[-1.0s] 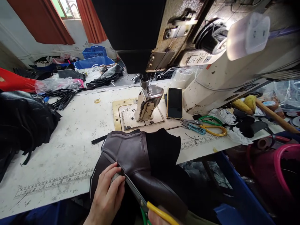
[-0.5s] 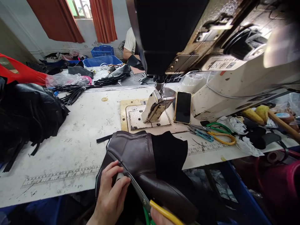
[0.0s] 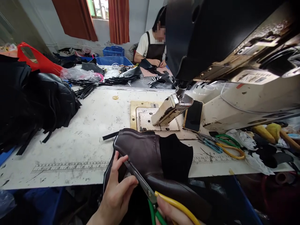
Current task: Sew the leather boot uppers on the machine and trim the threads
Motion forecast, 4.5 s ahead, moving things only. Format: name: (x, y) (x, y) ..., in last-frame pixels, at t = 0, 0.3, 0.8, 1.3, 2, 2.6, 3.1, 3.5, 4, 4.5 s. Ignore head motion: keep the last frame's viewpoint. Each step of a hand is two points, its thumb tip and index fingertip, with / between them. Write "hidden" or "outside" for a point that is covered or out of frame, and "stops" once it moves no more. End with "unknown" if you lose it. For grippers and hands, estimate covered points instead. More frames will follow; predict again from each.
brown and black leather boot upper: (151, 167) (147, 163) (145, 160) (145, 158) (146, 153) (143, 152) (139, 154) (143, 166) (123, 165) (123, 159)
scissors with yellow and green handles: (152, 195) (150, 189) (150, 182) (143, 178) (136, 171) (133, 165) (151, 159) (225, 199) (169, 144) (187, 212)
left hand: (128, 180)/(136, 184) (128, 180)/(135, 186) (126, 179)/(131, 185) (125, 180)/(130, 185) (115, 162)/(115, 159) (111, 165)/(116, 168) (88, 171)/(95, 163) (162, 185)/(171, 173) (145, 163)/(150, 152) (165, 165)/(172, 162)
right hand: (154, 191)/outside (152, 186)/outside (154, 176)/(165, 219) (147, 174)/(154, 215) (138, 166)/(143, 202) (134, 163)/(135, 188) (158, 159)/(154, 191) (208, 220)/(205, 202) (165, 153)/(167, 149) (195, 204)/outside

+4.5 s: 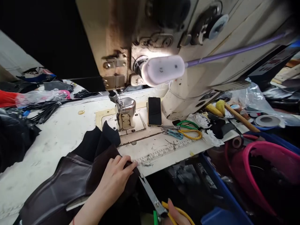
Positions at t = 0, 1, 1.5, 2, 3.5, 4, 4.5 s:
brown and black leather boot upper: (82, 178) (80, 184) (86, 181) (81, 183) (81, 179) (82, 183) (83, 186)
scissors with yellow and green handles: (159, 207) (155, 207) (153, 208) (148, 204) (138, 211) (137, 188) (143, 181)
left hand: (130, 168)/(138, 163) (139, 171)/(133, 174) (137, 182)/(140, 191) (137, 194)/(134, 196) (126, 178)/(128, 185) (128, 190)/(130, 200) (125, 203)/(126, 207)

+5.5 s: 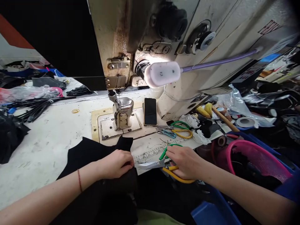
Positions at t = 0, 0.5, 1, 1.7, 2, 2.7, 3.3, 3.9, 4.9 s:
brown and black leather boot upper: (103, 181) (99, 192) (94, 193) (90, 192) (88, 191) (85, 190) (83, 191) (84, 187) (70, 206)
scissors with yellow and green handles: (162, 164) (155, 163) (149, 163) (143, 162) (140, 165) (137, 170) (132, 170) (130, 170) (118, 171)
left hand: (131, 166)/(132, 170) (131, 166)/(131, 170) (131, 165)/(132, 169) (130, 163)/(128, 165) (128, 159)/(126, 162) (125, 154)/(124, 156) (123, 149)/(123, 151) (113, 154)/(111, 149) (98, 175)/(96, 176)
right hand: (174, 163)/(171, 161) (166, 160)/(164, 160) (157, 159)/(156, 159) (152, 159)/(149, 158) (149, 162)/(146, 160) (148, 168)/(146, 166) (143, 169)/(142, 166) (143, 168)/(138, 165) (128, 170)/(125, 167)

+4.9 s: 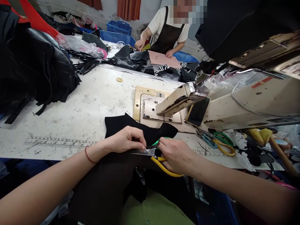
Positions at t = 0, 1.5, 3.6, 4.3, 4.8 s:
brown and black leather boot upper: (120, 164) (118, 159) (120, 188) (113, 133) (111, 132)
scissors with yellow and green handles: (153, 153) (134, 145) hidden (156, 200) (150, 181)
left hand: (146, 149)/(144, 150) (106, 149)/(104, 138) (90, 159)/(88, 144) (105, 175)/(108, 173) (114, 169)/(116, 166)
right hand: (165, 157)/(162, 152) (148, 149)/(145, 146) unknown

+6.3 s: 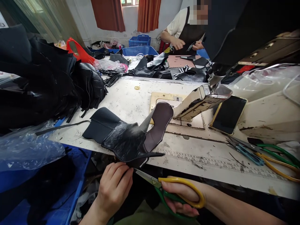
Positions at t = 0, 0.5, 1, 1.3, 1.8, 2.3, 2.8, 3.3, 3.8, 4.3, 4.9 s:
brown and black leather boot upper: (129, 137) (129, 138) (128, 138) (128, 137) (128, 137) (129, 140) (130, 137) (132, 140) (132, 142) (131, 147) (131, 150)
scissors with yellow and green handles: (157, 184) (148, 188) (145, 189) (145, 192) (144, 190) (141, 190) (138, 185) (138, 180) (138, 194) (132, 190) (126, 187)
left hand: (129, 173)/(134, 172) (123, 174)/(128, 172) (122, 173)/(125, 172) (120, 171)/(123, 171) (121, 173)/(123, 172) (122, 177)/(126, 175) (122, 179)/(126, 180) (122, 176)/(122, 178) (118, 176)/(117, 179) (119, 184)/(117, 189) (111, 193)/(110, 196)
right hand: (157, 180)/(176, 211) (151, 184)/(163, 220) (146, 191)/outside (145, 190)/outside (144, 188)/outside (142, 187)/outside (140, 177)/(142, 215) (139, 172)/(143, 205) (139, 191)/outside (134, 184)/(142, 224) (128, 179)/(133, 215)

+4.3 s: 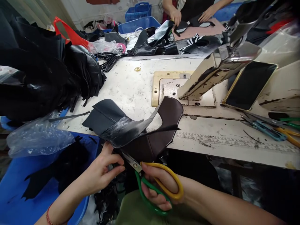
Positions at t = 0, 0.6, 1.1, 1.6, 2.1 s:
brown and black leather boot upper: (134, 130) (134, 133) (131, 136) (134, 117) (137, 126)
scissors with yellow and green handles: (138, 167) (132, 165) (138, 168) (167, 162) (170, 154)
left hand: (124, 162)/(124, 167) (118, 170)/(118, 173) (107, 144)/(106, 141) (112, 127)/(111, 121) (136, 144)/(126, 133)
right hand: (140, 163)/(148, 194) (134, 159)/(140, 188) (138, 160)/(147, 192) (169, 181)/(176, 175) (191, 170)/(184, 160)

